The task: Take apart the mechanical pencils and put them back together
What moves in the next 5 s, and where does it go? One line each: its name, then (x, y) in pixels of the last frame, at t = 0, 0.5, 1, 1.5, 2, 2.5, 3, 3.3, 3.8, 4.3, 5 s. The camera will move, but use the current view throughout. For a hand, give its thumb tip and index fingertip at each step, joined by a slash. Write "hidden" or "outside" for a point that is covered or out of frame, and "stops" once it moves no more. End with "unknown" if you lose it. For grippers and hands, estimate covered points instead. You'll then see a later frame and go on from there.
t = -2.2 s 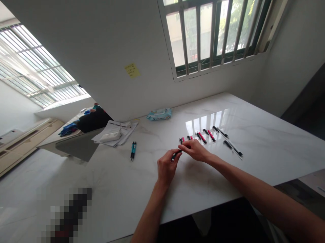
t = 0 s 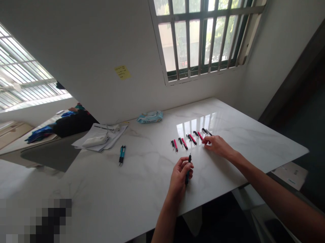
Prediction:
black pencil cap: hidden hidden hidden hidden hidden hidden (188, 165) (188, 161) (209, 141) (208, 146) (207, 147)
left hand: (192, 163)/(190, 160) (193, 167)/(197, 174) (198, 171)/(199, 170) (199, 172)/(197, 176) (197, 173)/(193, 179) (197, 172)/(192, 181) stops
right hand: (206, 145)/(203, 145) (187, 167)/(204, 167) (188, 168)/(194, 169) (193, 170)/(185, 158) (190, 169)/(184, 158) (190, 169)/(185, 157) (189, 170)/(185, 158) (189, 163)/(185, 150) (209, 145)/(207, 140) stops

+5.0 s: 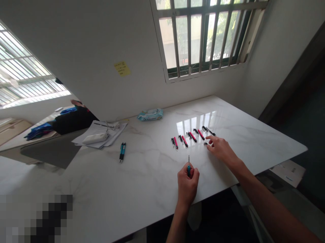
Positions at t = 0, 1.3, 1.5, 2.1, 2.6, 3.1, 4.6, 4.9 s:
teal pencil with black grip: (189, 170) (193, 151) (194, 148) (200, 146) (201, 146) (205, 146) (212, 148) (219, 142)
thin white refill tube: (189, 160) (206, 153) (207, 154) hidden hidden hidden (218, 157) (218, 157)
left hand: (197, 169)/(190, 176) (204, 151)/(201, 146) (205, 148)/(202, 145) (205, 148)/(204, 147) (203, 148)/(204, 146) (208, 147)/(206, 146) (210, 153)/(208, 152) (211, 153)/(207, 153)
right hand: (208, 144)/(205, 139) (205, 154)/(205, 153) (205, 155)/(204, 155) (216, 149)/(214, 147) (215, 155)/(213, 149) (217, 153)/(212, 148) (216, 144)/(215, 142) (223, 142)/(222, 141)

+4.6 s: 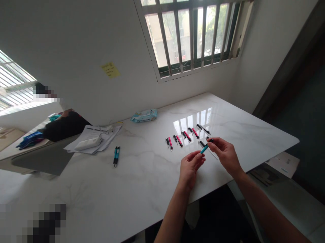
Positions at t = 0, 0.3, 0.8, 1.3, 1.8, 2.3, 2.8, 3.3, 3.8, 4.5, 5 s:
teal pencil with black grip: (205, 148) (211, 141) (212, 145) (210, 146) (209, 146) (209, 147) (206, 150) (201, 152) stops
teal pencil with black grip: (118, 156) (118, 156) (118, 156) (118, 156) (118, 156) (118, 156) (118, 156) (118, 155) (113, 158) (121, 156) (124, 153)
left hand: (203, 153)/(202, 152) (203, 153)/(200, 153) (205, 154)/(207, 151) (207, 152)/(209, 151) (206, 152)/(209, 148) (207, 152)/(205, 148) (131, 153)/(128, 149) (119, 161)/(120, 156) (115, 164)/(114, 158) (121, 162)/(119, 154) (122, 154)/(113, 147)
right hand: (208, 143)/(207, 141) (215, 142)/(215, 140) (216, 149)/(214, 147) (214, 149)/(213, 148) (214, 150)/(212, 149) (213, 151)/(211, 150) (214, 155)/(212, 153) (177, 157)/(174, 159) (161, 157)/(159, 158) stops

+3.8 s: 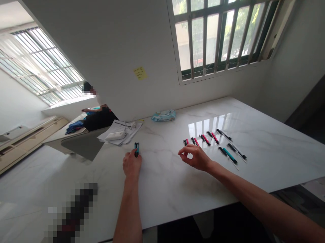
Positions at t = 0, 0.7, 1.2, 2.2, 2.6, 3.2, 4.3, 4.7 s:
teal pencil with black grip: (137, 150) (144, 149) (148, 146) (179, 156) (179, 156) (195, 165) (193, 161) (198, 162)
left hand: (138, 155)/(136, 149) (143, 154)/(141, 147) (145, 147)/(138, 140) (182, 155)/(183, 153) (181, 154)/(182, 152) (196, 157)/(200, 162) (197, 159)/(199, 165) (200, 163)/(202, 171)
right hand: (181, 155)/(179, 156) (183, 157)/(180, 157) (183, 156)/(181, 156) (183, 148)/(191, 155) (184, 149)/(184, 152) (199, 152)/(199, 150) (205, 168)/(207, 164) (190, 158)/(205, 161)

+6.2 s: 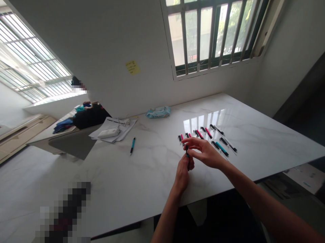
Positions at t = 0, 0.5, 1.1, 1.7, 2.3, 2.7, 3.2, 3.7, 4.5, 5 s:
teal pencil with black grip: (188, 157) (188, 157) (189, 158) (190, 157) (189, 157) (192, 157) (191, 159) (191, 147) (201, 146) (203, 147)
black pencil cap: hidden (187, 147) (193, 134) (208, 144) (207, 144) (212, 144) stops
thin white refill tube: hidden hidden (190, 148) (190, 149) (188, 148) (193, 150) (212, 138) (210, 156) hidden hidden
left hand: (187, 154)/(190, 163) (187, 154)/(190, 162) (190, 157)/(192, 164) (190, 156)/(193, 163) (190, 157)/(193, 162) (193, 158)/(198, 159) (199, 160)/(199, 158) (204, 146)/(198, 140) (206, 146)/(204, 145) (206, 149)/(205, 149)
right hand: (189, 152)/(181, 143) (188, 152)/(183, 143) (195, 136)/(191, 128) (209, 147)/(204, 141) (206, 145)/(204, 141) (193, 155)/(191, 154) (211, 138)/(210, 140) (205, 153)/(203, 152) (213, 148)/(212, 149) (215, 153)/(212, 152)

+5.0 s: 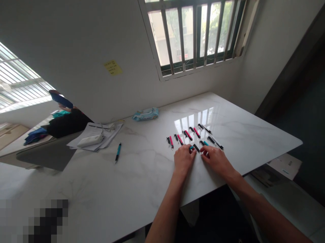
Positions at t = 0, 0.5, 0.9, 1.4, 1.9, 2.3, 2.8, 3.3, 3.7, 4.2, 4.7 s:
teal pencil with black grip: (191, 148) (188, 151) (186, 154) (192, 151) (195, 150) (195, 148) (206, 146) (202, 150) (201, 152) (201, 153) (199, 154)
left hand: (195, 151)/(194, 151) (188, 144)/(193, 143) (181, 149)/(180, 145) (191, 156)/(188, 156) (196, 155)/(192, 154) (196, 154)/(192, 154) (196, 154)/(195, 153) (198, 155)/(201, 155) (197, 155)/(199, 153) (167, 146)/(167, 144) (116, 162)/(116, 160)
right hand: (204, 154)/(200, 154) (195, 156)/(196, 153) (190, 159)/(192, 158) (196, 147)/(195, 144) (197, 143)/(197, 140) (198, 142)/(198, 139) (207, 148)/(208, 147) (209, 155)/(206, 153) (206, 156)/(203, 155) (206, 158)/(204, 158) (207, 157)/(206, 156)

